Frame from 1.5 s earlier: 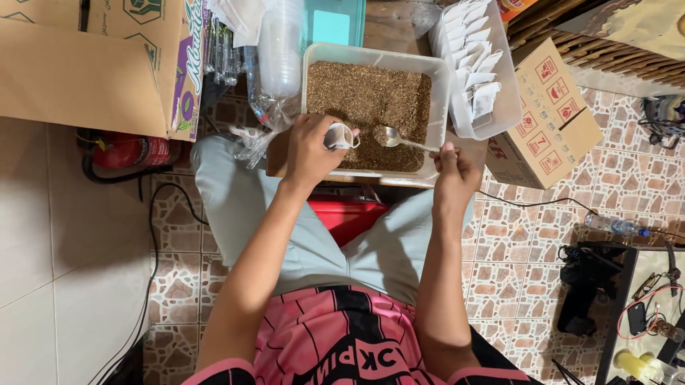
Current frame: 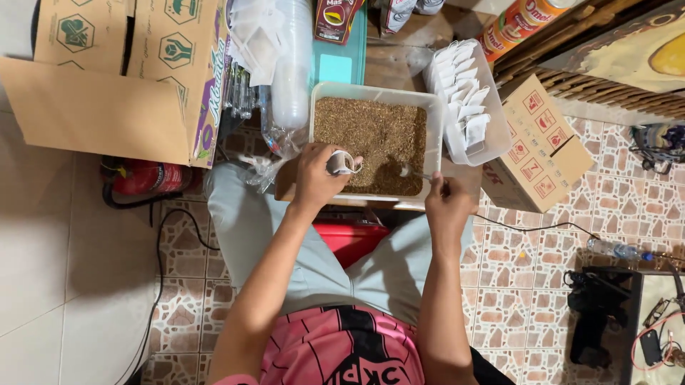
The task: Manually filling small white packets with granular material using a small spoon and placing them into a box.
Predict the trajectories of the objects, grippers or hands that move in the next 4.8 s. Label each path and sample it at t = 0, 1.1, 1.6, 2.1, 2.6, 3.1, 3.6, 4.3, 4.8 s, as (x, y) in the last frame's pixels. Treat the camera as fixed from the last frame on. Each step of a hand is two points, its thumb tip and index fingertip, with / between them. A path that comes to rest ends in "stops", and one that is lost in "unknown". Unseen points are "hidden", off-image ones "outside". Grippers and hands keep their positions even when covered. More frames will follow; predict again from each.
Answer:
small metal spoon: (421, 175) hidden hidden hidden hidden hidden (404, 181) (388, 164) (399, 168)
small white packet: (341, 164) (362, 166) (373, 171) (367, 171) (367, 176) (353, 174) (334, 160) (338, 164) (342, 160)
left hand: (353, 165)/(345, 155) (351, 162)/(356, 156) (362, 172)/(367, 168) (360, 168)/(363, 168) (359, 169)/(360, 168) (364, 183)/(358, 141) (351, 156)/(343, 141) (349, 162)/(344, 146) (355, 158)/(349, 145)
right hand: (436, 176)/(431, 186) (373, 170)/(377, 170) (386, 169)/(391, 169) (379, 173)/(375, 175) (384, 170)/(386, 171) (359, 186)/(365, 186) (410, 193)/(421, 192) (402, 166)/(400, 167) (424, 171)/(425, 164)

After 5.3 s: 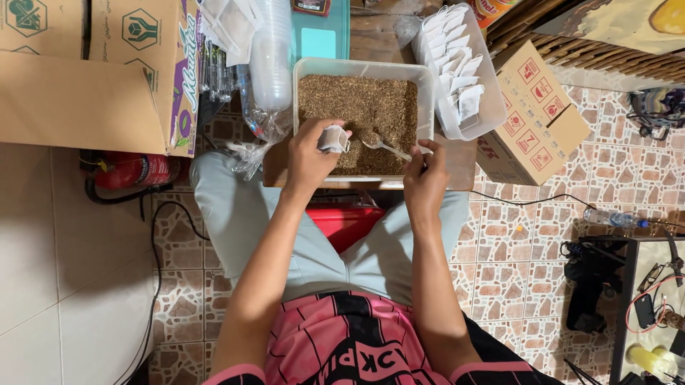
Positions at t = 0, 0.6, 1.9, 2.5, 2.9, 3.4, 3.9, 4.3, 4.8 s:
small metal spoon: (390, 149) (385, 150) (384, 150) (378, 149) (390, 147) (370, 148) (399, 140) (403, 159) hidden
small white packet: (334, 139) (335, 141) (325, 140) (326, 138) (333, 140) (335, 140) (330, 138) (320, 131) (354, 150)
left hand: (343, 138)/(340, 123) (342, 142)/(342, 126) (343, 129)/(331, 127) (344, 131)/(331, 124) (341, 142)/(336, 125) (340, 146)/(338, 125) (344, 135)/(333, 125) (343, 119)/(329, 123) (364, 149)/(354, 135)
right hand: (417, 151)/(419, 145) (419, 152)/(426, 137) (397, 146)/(407, 138) (391, 154)/(404, 136) (415, 153)/(434, 135) (377, 148)/(390, 132) (428, 142)/(439, 131) (406, 168)/(431, 158) (359, 158)/(367, 153)

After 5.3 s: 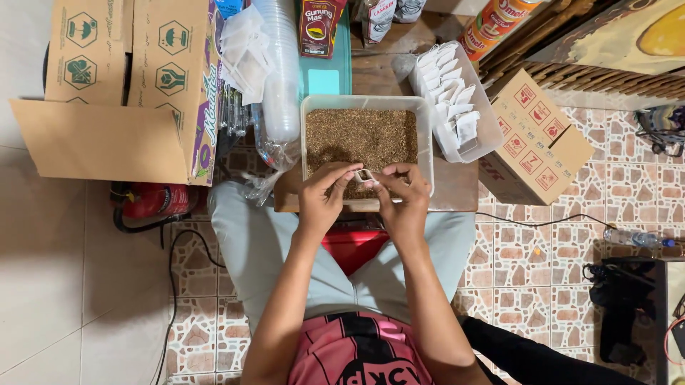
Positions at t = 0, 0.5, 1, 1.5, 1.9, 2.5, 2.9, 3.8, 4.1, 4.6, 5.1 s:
small white packet: (363, 178) (363, 178) (361, 177) (356, 176) (354, 182) (360, 177) (359, 178) (438, 143) (474, 132) (470, 141) (471, 139)
left hand: (350, 172)/(358, 163) (349, 176)/(357, 171) (350, 174)/(358, 170) (344, 171)/(350, 168) (350, 175)/(351, 174) (354, 172)/(353, 165) (354, 177)/(346, 153) (327, 171)/(339, 159) (329, 171)/(340, 162) (321, 172)/(332, 168) (291, 159)/(305, 162)
right hand: (371, 183)/(371, 179) (378, 180)/(374, 176) (375, 176)/(373, 172) (368, 172)/(370, 173) (359, 175)/(361, 172) (366, 173)/(367, 168) (362, 171)/(363, 168) (440, 141)/(442, 139) (484, 129)/(479, 125) (482, 127)/(481, 121) (392, 175)/(397, 173)

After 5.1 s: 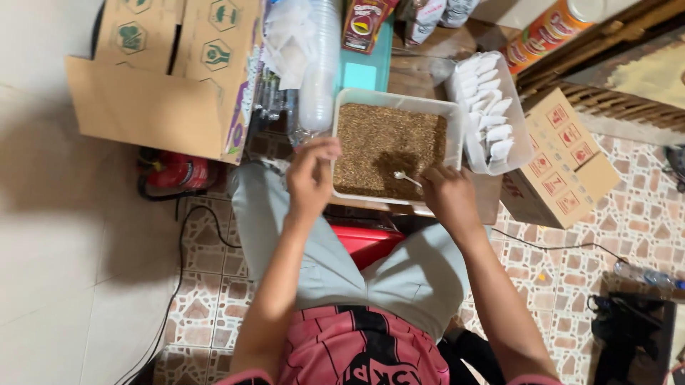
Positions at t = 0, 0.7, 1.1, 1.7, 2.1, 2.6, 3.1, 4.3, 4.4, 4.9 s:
small white packet: hidden hidden hidden (291, 67) (334, 122) (382, 191) (374, 190) (385, 208) (385, 206) (393, 210)
left hand: (326, 150)/(340, 155) (280, 54)/(280, 34) (302, 75)/(291, 62) (288, 62)/(281, 62) (326, 126)/(325, 123) (365, 184)/(361, 180) (365, 189)/(356, 179) (391, 215)/(394, 195) (387, 212)/(393, 190) (375, 207)/(403, 197)
right hand: (417, 179)/(423, 178) (413, 256)/(397, 252) (398, 248)/(394, 260) (398, 243)/(390, 257) (396, 208)/(399, 192) (395, 193)/(388, 195) (383, 197)/(385, 202) (395, 210)/(393, 207) (396, 210)/(394, 204) (397, 213)/(399, 210)

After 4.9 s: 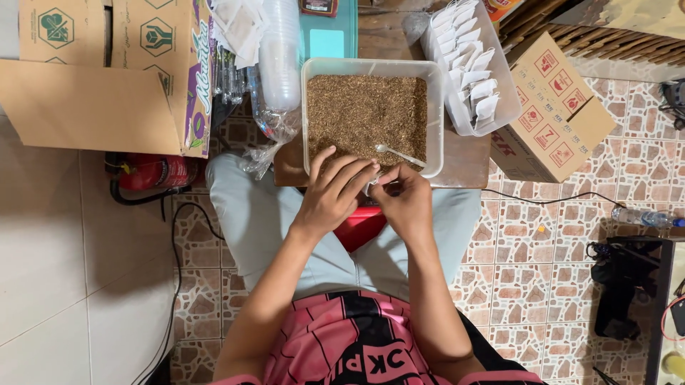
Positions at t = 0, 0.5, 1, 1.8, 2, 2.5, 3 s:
small white packet: (371, 183) (359, 176) (370, 164) (356, 163) stops
left hand: (352, 183)/(379, 168) (355, 177)/(363, 161) (363, 167)/(375, 148) (353, 162)/(365, 154) (355, 160)/(364, 153) (362, 161)/(366, 152) (366, 164)/(364, 140)
right hand: (377, 186)/(379, 182) (371, 177)/(373, 171) (376, 168)/(380, 165) (370, 169)/(358, 167) (356, 170)/(361, 168) stops

